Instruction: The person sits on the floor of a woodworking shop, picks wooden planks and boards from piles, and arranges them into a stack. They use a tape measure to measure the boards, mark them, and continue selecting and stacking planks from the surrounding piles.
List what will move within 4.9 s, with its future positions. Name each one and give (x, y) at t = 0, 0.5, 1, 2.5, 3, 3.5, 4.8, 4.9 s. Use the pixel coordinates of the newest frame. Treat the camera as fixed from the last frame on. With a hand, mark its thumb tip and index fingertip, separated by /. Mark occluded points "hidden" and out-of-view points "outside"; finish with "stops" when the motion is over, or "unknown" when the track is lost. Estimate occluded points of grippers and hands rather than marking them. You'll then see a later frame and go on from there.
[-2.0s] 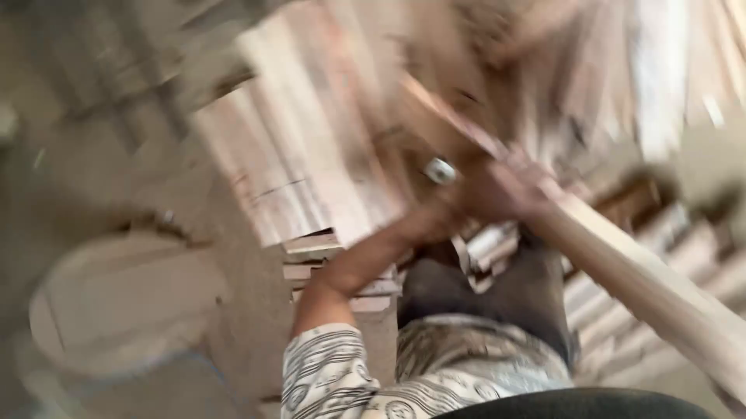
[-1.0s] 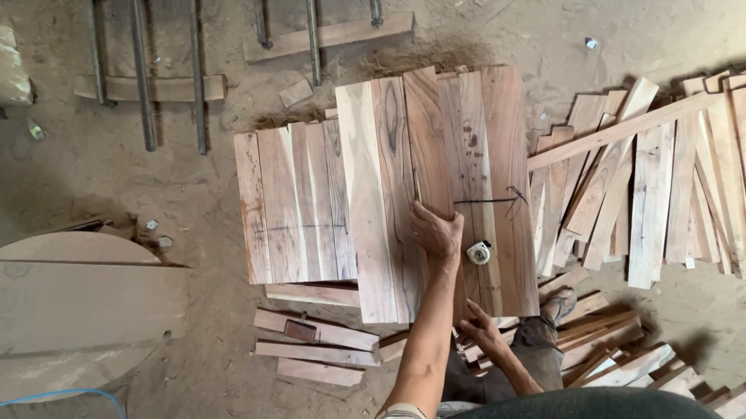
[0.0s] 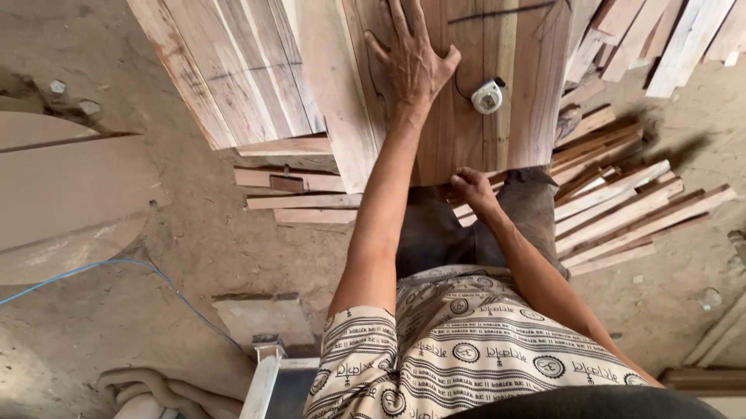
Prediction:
reddish-brown wide plank: (431, 70) (427, 112) stops
brown plank with pale edge: hidden hidden hidden outside outside outside (599, 107) (584, 103)
silver and blue tape measure: (487, 98) (487, 98) (472, 84) hidden hidden hidden (397, 101) (397, 101)
left hand: (450, 44)/outside (334, 40)/(270, 61) (339, 47)/(304, 46) unknown
right hand: (442, 165)/(441, 169) (440, 92)/(454, 53) (454, 94)/(457, 57) (725, 94)/(727, 103) outside (687, 88)/(674, 84) (706, 194)/(735, 171) (644, 187)/(665, 164)

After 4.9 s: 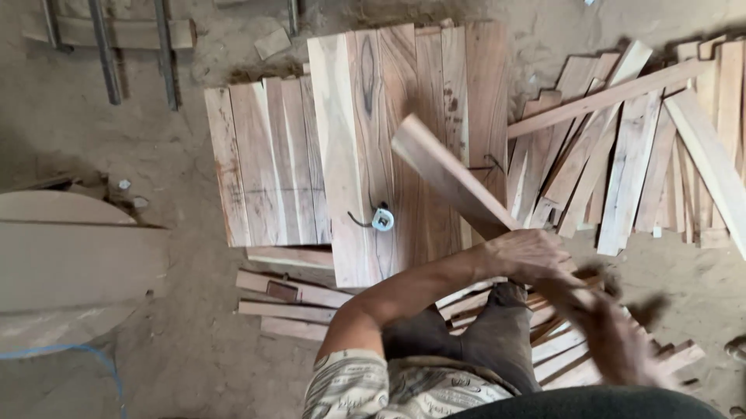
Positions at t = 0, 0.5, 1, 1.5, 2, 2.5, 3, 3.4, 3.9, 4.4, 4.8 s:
brown plank with pale edge: (519, 239) (443, 160) (440, 204) (441, 221) (441, 226) (440, 224) (439, 223) (440, 221) (444, 206) (434, 154) (440, 156)
left hand: (556, 273)/(579, 278) (415, 285)/(419, 286) (442, 285)/(442, 284) (444, 288)/(442, 288) (433, 284)/(435, 287) (349, 235)/(332, 218) (368, 239)/(329, 228) (358, 239)/(329, 228) (351, 239)/(329, 220) (342, 187)/(332, 181) (339, 172)/(337, 171)
right hand: (580, 313)/(593, 295) (453, 210)/(460, 205) (444, 213)/(447, 207) (447, 211)/(451, 203) (446, 207)/(464, 221) (440, 217)/(459, 217) (440, 214)/(463, 206) (441, 216)/(461, 212) (438, 215)/(458, 212) (432, 214)/(456, 206) (434, 224)/(450, 221)

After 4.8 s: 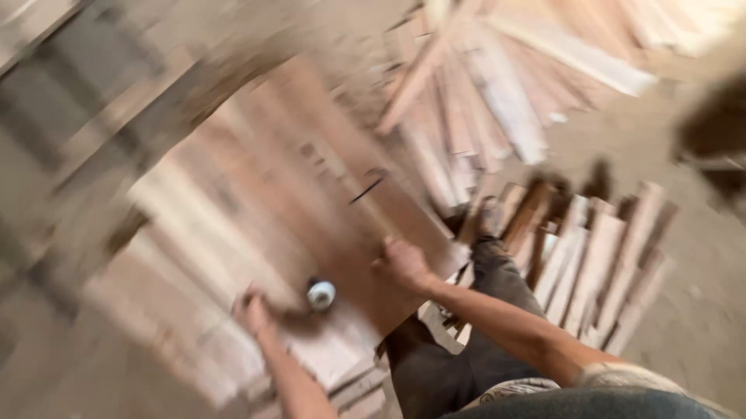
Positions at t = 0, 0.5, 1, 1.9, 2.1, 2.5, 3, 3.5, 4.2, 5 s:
brown plank with pale edge: (332, 204) (312, 201) (312, 185) stops
narrow pinkish plank: (422, 68) (422, 68) (422, 68) (475, 120) (443, 109) (355, 177) (366, 204) (369, 204) (348, 173) (352, 100)
left hand: (257, 278)/(255, 278) (241, 270)/(226, 287) (345, 131)/(304, 125) (354, 141)/(315, 136) (346, 121)/(311, 116) (331, 191)/(302, 184) (356, 196)/(322, 186) (356, 194)/(325, 182) (347, 198)/(316, 187) (369, 164)/(331, 145)
right hand: (375, 261)/(387, 247) (375, 267)/(383, 245) (445, 166)/(445, 171) (474, 109)/(475, 114) (482, 180)/(483, 179) (396, 213)/(396, 200) (396, 231)/(391, 209) (400, 231)/(392, 210) (381, 243)/(384, 212) (456, 153)/(468, 145)

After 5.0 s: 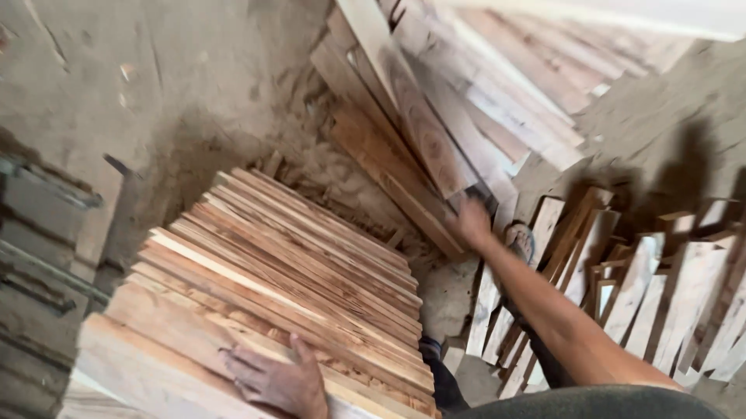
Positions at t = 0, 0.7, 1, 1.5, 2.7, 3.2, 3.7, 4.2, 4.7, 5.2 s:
plank with dark swirling grain: (408, 99) (446, 187) (444, 193) (440, 222) outside outside outside outside outside outside
left hand: (297, 336)/(231, 349) (292, 349)/(229, 359) (294, 344)/(235, 351) (293, 335)/(232, 347) outside outside outside outside outside outside
right hand: (440, 216)/(457, 195) (524, 262)/(467, 266) (516, 260)/(469, 266) (464, 245)/(458, 254) outside (328, 412)/(336, 376) (333, 402)/(343, 392) (336, 416)/(319, 382) (330, 404)/(337, 393) outside

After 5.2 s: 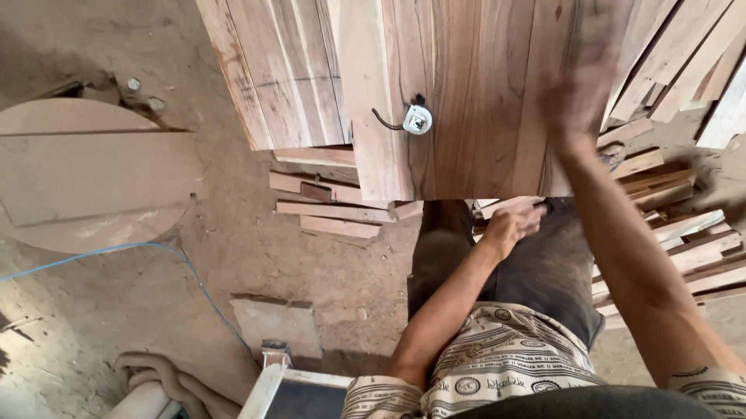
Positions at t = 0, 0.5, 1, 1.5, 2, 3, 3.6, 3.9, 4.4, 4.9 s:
silver and blue tape measure: (417, 120) (427, 123) (476, 212) (608, 199) (599, 195) (606, 185) (625, 127) (621, 127) (636, 117) (636, 119)
left hand: (533, 205)/(542, 197) (407, 177)/(412, 176) (464, 215)/(462, 199) (359, 180)/(352, 178) (360, 185)/(353, 179) (364, 185)/(359, 179) (357, 135)/(349, 132) (353, 136)/(342, 129) (350, 123)/(348, 121) (355, 122)/(346, 116)
right hand: (543, 64)/(578, 23) (412, 144)/(402, 127) (465, 194)/(470, 188) (589, 189)/(588, 180) (578, 192)/(581, 184) (580, 185)/(587, 181) (588, 120)/(610, 125) (601, 110)/(614, 109) (597, 108)/(614, 114) (607, 114)/(609, 108)

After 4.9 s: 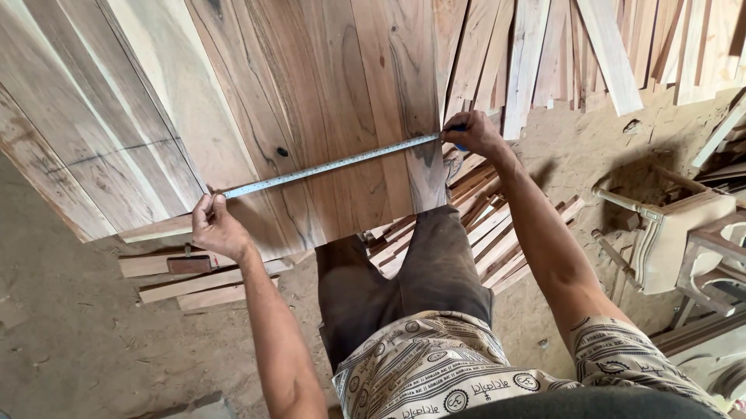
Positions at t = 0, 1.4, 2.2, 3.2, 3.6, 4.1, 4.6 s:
silver and blue tape measure: (458, 135) outside outside outside outside outside outside
left hand: (215, 185)/(202, 182) (194, 121)/(178, 143) (188, 112)/(173, 145) (192, 115)/(175, 147) (197, 124)/(178, 146) (198, 125)/(185, 146) (181, 112)/(166, 142)
right hand: (437, 133)/(438, 129) outside outside outside outside outside outside

